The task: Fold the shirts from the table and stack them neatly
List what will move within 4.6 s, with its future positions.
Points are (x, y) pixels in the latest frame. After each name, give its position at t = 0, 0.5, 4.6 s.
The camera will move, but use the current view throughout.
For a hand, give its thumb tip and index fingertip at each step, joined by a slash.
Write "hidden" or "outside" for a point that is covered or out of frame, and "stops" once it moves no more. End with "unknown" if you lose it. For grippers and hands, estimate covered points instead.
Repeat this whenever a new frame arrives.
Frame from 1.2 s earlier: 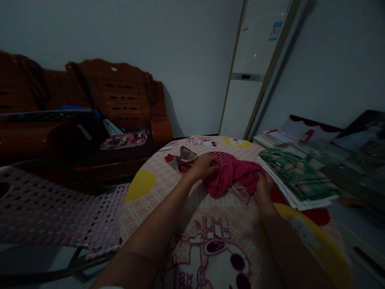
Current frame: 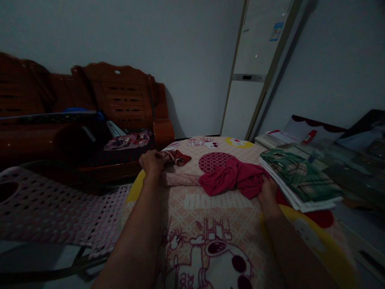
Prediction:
pale pink patterned garment: (170, 170) hidden (154, 171)

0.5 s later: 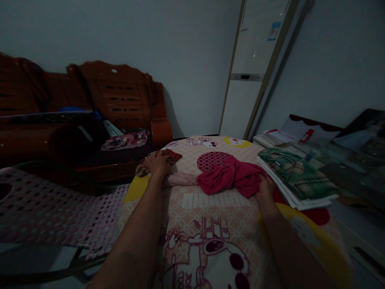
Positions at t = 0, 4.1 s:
right hand: (258, 174)/(258, 172) (262, 170)/(264, 166)

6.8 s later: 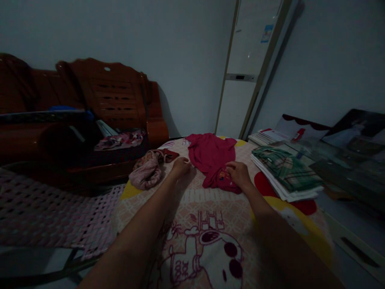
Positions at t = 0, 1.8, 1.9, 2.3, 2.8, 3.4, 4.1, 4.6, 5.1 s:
magenta shirt: (214, 159) (223, 165) (221, 167) (220, 178) (219, 183) (215, 185) stops
left hand: (192, 165)/(192, 161) (183, 156)/(185, 156) (175, 155)/(177, 154) (166, 177)/(169, 176) unknown
right hand: (228, 168)/(223, 166) (271, 167)/(270, 164) (284, 165)/(281, 160) (286, 175)/(281, 175) (291, 189)/(286, 187) (227, 180)/(226, 173) (225, 184)/(225, 175) (227, 183)/(227, 174) (241, 195)/(236, 193)

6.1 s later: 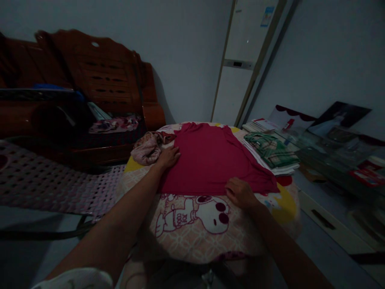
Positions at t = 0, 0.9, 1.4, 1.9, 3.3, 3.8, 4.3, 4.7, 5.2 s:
magenta shirt: (209, 161) (209, 161) (209, 161) (208, 163) (220, 160) (218, 162) (216, 164) (219, 164) (221, 164)
left hand: (179, 153)/(179, 150) (179, 154)/(179, 151) (177, 152)/(179, 151) (176, 149)/(176, 154) (199, 178)/(195, 180) (180, 144)/(180, 141) (182, 137)/(183, 136) (197, 132)/(200, 133) (204, 136)/(207, 137)
right hand: (226, 189)/(226, 192) (225, 193)/(225, 198) (197, 192)/(200, 196) (187, 193)/(187, 197) (199, 167)/(193, 170) (203, 172)/(199, 166) (205, 174)/(197, 170) (208, 183)/(200, 182) (215, 190)/(204, 180)

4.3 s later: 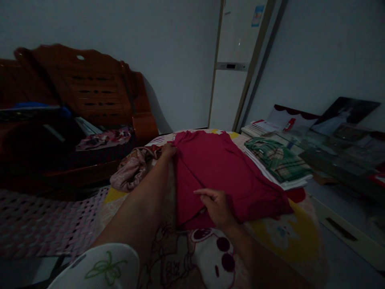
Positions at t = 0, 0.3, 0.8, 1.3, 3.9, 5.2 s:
magenta shirt: (215, 178) (220, 178) (222, 178) (222, 178) (194, 182) (198, 182)
left hand: (176, 149)/(178, 147) (192, 143)/(196, 143) (201, 146)/(205, 146) (205, 151)/(211, 147) (175, 150)/(178, 144) (235, 213)/(229, 213)
right hand: (202, 198)/(193, 193) (207, 211)/(196, 209) (216, 218)/(203, 204) (221, 221)/(210, 213) (166, 222)/(167, 227) (257, 195)/(258, 191)

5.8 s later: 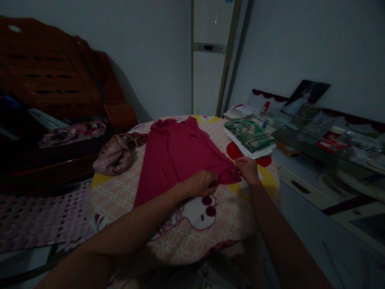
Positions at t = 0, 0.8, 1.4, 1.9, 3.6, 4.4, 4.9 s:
left hand: (214, 188)/(215, 188) (216, 186)/(218, 186) (216, 188)/(218, 191) (216, 192)/(219, 192) (218, 194)/(219, 195) (216, 190)/(219, 192) (219, 190)/(220, 191)
right hand: (234, 164)/(236, 162) (234, 162)/(235, 163) (208, 162)/(204, 155) (201, 142)/(201, 140) unknown

